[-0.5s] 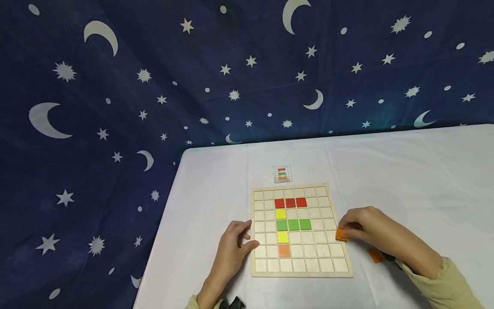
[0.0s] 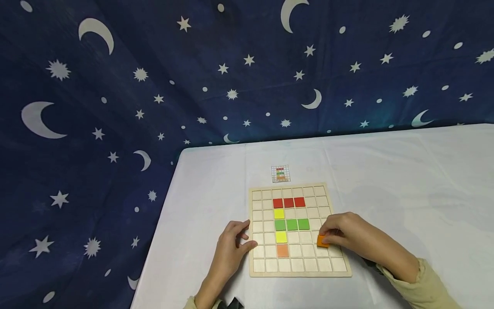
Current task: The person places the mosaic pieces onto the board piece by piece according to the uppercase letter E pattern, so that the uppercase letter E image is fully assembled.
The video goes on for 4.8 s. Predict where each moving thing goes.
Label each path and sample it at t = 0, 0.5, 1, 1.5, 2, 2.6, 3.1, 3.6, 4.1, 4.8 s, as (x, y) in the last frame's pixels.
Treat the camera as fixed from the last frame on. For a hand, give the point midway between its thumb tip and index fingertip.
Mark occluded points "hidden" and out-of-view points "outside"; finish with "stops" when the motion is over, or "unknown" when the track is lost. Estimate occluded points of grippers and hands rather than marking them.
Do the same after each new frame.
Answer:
orange square mosaic tile: (323, 241) (306, 246) (297, 249) stops
orange square mosaic tile: (375, 253) (375, 253) (375, 253) (375, 253) (375, 253) (375, 253) (375, 253) (375, 253) (375, 251) (351, 243)
right hand: (323, 243) (305, 247) (296, 249) (295, 251) (296, 251) (323, 249) (348, 252) (370, 258) (375, 258) (353, 248)

